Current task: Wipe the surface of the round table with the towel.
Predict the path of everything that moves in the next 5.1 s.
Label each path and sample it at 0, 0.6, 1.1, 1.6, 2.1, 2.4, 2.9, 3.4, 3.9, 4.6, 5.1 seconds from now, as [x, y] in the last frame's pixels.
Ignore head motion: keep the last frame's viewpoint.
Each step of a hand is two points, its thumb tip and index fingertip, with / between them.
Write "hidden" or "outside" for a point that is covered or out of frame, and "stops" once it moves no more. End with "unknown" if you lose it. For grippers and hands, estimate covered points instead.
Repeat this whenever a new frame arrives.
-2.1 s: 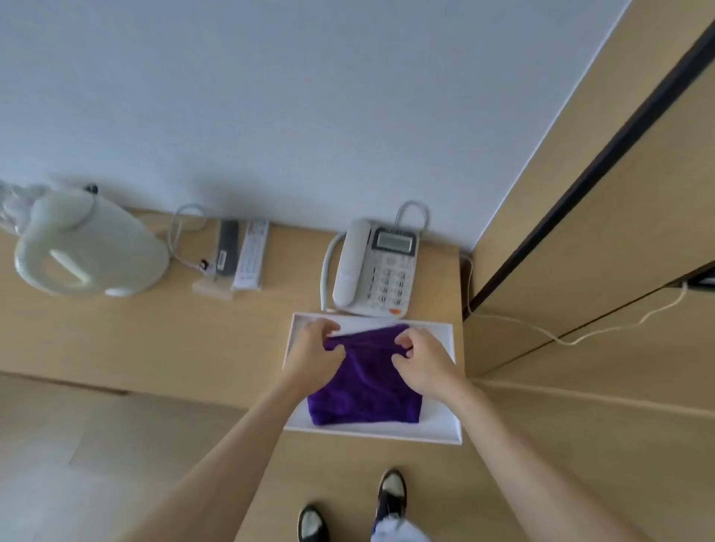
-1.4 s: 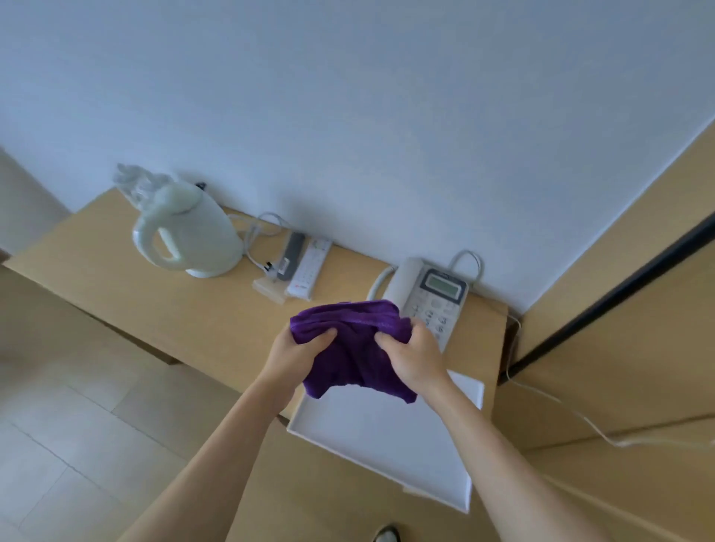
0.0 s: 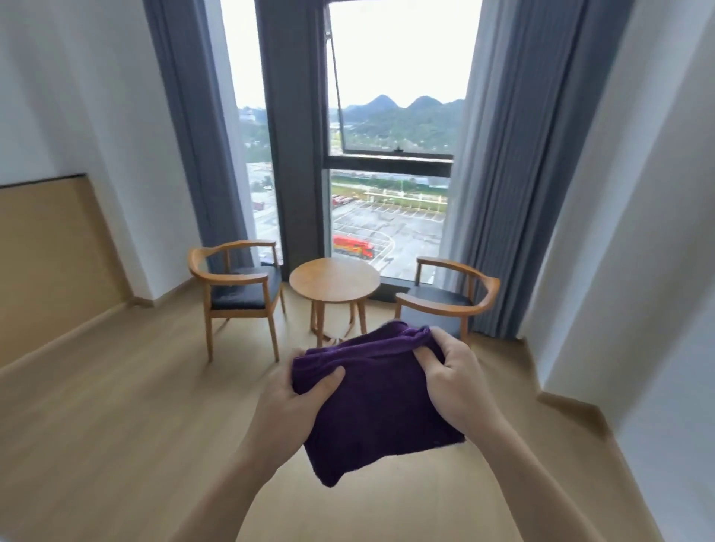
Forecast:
purple towel: [374, 400] [279, 269] [313, 242] [315, 243] [318, 233] [329, 239] [332, 278] [324, 278] [325, 274] [327, 268] [343, 268]
left hand: [342, 365]/[334, 357] [263, 258]/[261, 259] [304, 231]/[303, 232] [305, 237]/[304, 246] [313, 228]/[312, 235] [322, 227]/[319, 233] [321, 272]/[319, 269] [313, 276]/[308, 271] [315, 276]/[310, 271] [321, 267]/[314, 267] [321, 268]/[318, 265]
right hand: [417, 339]/[401, 345] [298, 241]/[290, 244] [330, 228]/[326, 231] [327, 232]/[325, 235] [334, 228]/[330, 230] [339, 229]/[337, 229] [326, 274]/[332, 270] [314, 277]/[313, 274] [322, 272]/[318, 269] [321, 265]/[319, 262] [339, 264]/[341, 261]

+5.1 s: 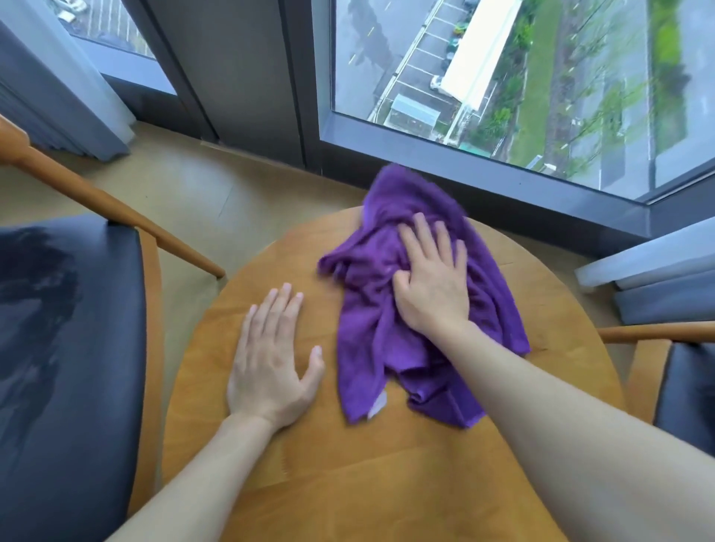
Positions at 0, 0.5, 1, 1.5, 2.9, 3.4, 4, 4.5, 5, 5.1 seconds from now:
purple towel: [419, 296] [469, 311] [488, 326] [502, 334] [521, 492] [515, 516] outside outside outside outside
left hand: [314, 345]/[296, 296] [402, 327]/[392, 282] [398, 325]/[386, 279] [396, 321]/[380, 273] [462, 467]/[460, 358] [449, 539]/[427, 408] [405, 538]/[420, 438] outside/[426, 440] outside/[276, 503] outside/[247, 516]
right hand: [401, 275]/[403, 231] [428, 289]/[443, 245] [476, 340]/[470, 288] [491, 311]/[514, 265] [487, 473]/[511, 415] [515, 535]/[564, 497] outside/[446, 541] outside/[475, 522] outside/[335, 497] outside/[283, 482]

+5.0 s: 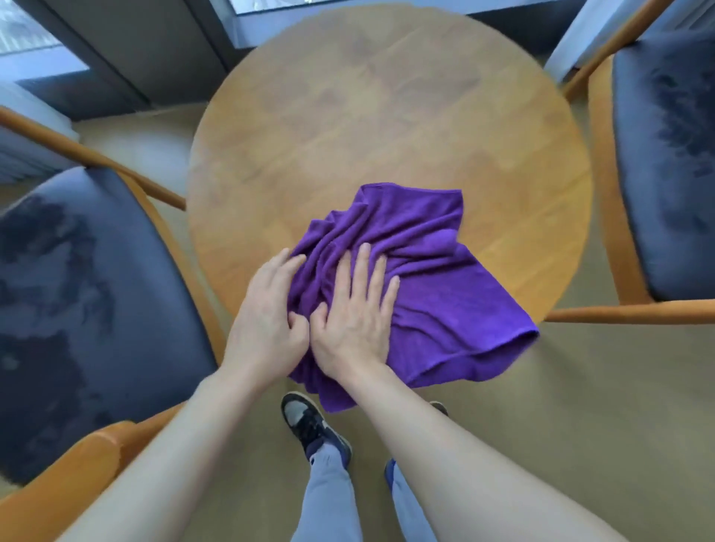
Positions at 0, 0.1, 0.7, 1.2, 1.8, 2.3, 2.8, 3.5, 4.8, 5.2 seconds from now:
purple towel: [400, 293] [359, 287] [283, 266] [297, 273] [263, 219] [242, 167] [249, 168] [266, 105] [401, 44] [411, 69]
left hand: [291, 314]/[299, 258] [278, 324]/[284, 278] [296, 251]/[253, 225] [302, 271]/[249, 248] [231, 203]/[185, 195] [246, 125]/[207, 109] [245, 130]/[207, 114] [277, 98]/[271, 58] [328, 120]/[288, 96] [339, 123]/[314, 88]
right hand: [322, 305]/[347, 253] [297, 301]/[302, 252] [359, 256]/[347, 213] [296, 222]/[288, 185] [299, 182]/[280, 134] [300, 176]/[286, 127] [301, 92]/[286, 55] [302, 85]/[288, 53] [391, 55]/[395, 15] [416, 62]/[411, 34]

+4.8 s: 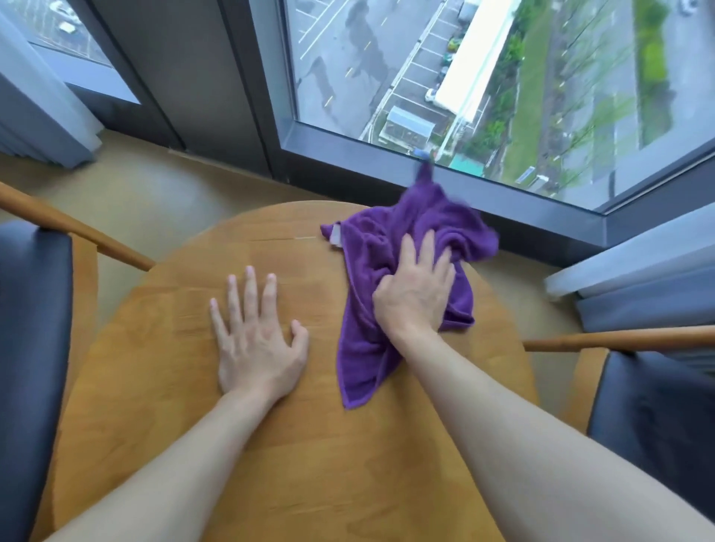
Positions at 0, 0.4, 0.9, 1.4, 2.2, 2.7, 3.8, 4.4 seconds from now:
purple towel: [404, 274] [402, 308] [448, 367] [440, 459] [431, 518] [406, 541] outside [117, 473]
left hand: [295, 323]/[268, 276] [305, 330]/[299, 279] [394, 464]/[387, 340] [393, 456]/[384, 343] outside/[390, 431] outside/[356, 492] outside/[201, 527] outside/[48, 499]
right hand: [389, 281]/[410, 243] [407, 310]/[416, 271] [442, 393]/[449, 342] [440, 499]/[431, 435] outside/[426, 491] outside outside [71, 526]/[98, 451]

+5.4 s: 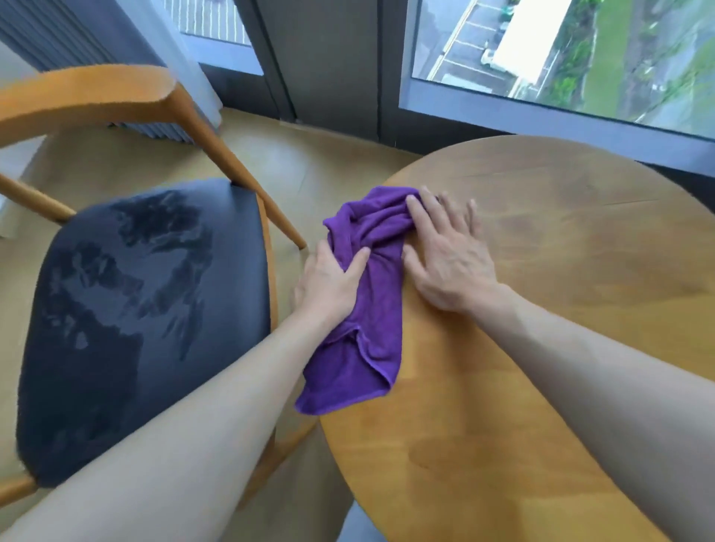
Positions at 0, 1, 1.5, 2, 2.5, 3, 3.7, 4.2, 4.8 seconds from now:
purple towel: [357, 293] [415, 207] [453, 218] [585, 232] [641, 243] [704, 349] [670, 507] [639, 535] [481, 503]
left hand: [363, 245]/[334, 248] [433, 180]/[406, 168] [422, 244]/[420, 215] [575, 202]/[581, 153] [590, 282]/[552, 183] [651, 390]/[664, 284] [560, 497]/[624, 386] [556, 498]/[553, 395] [417, 483]/[435, 365]
right hand: [408, 248]/[415, 199] [441, 217]/[462, 170] [408, 193]/[419, 164] [630, 202]/[625, 163] [670, 217]/[677, 179] outside outside [643, 537]/[687, 501] [419, 529]/[438, 458]

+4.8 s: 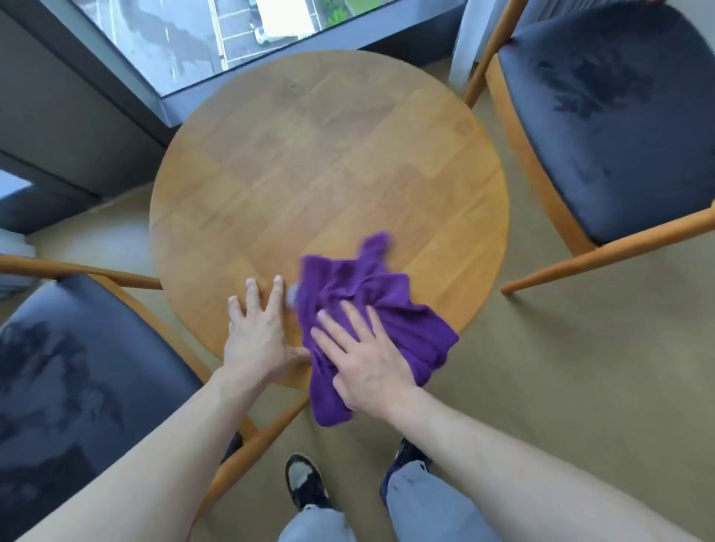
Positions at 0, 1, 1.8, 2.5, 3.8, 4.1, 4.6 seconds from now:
purple towel: [366, 326] [267, 300] [294, 309] [259, 302] [229, 210] [244, 165] [253, 156]
left hand: [320, 349]/[275, 272] [231, 333]/[203, 276] [240, 335]/[168, 278] [230, 352]/[214, 335] [235, 283]/[183, 275] [230, 283]/[185, 273] [227, 283]/[185, 273]
right hand: [342, 373]/[323, 324] [242, 334]/[227, 288] [283, 338]/[239, 324] [255, 320]/[214, 317] [212, 238]/[177, 216] [220, 158]/[199, 126] [231, 145]/[217, 111]

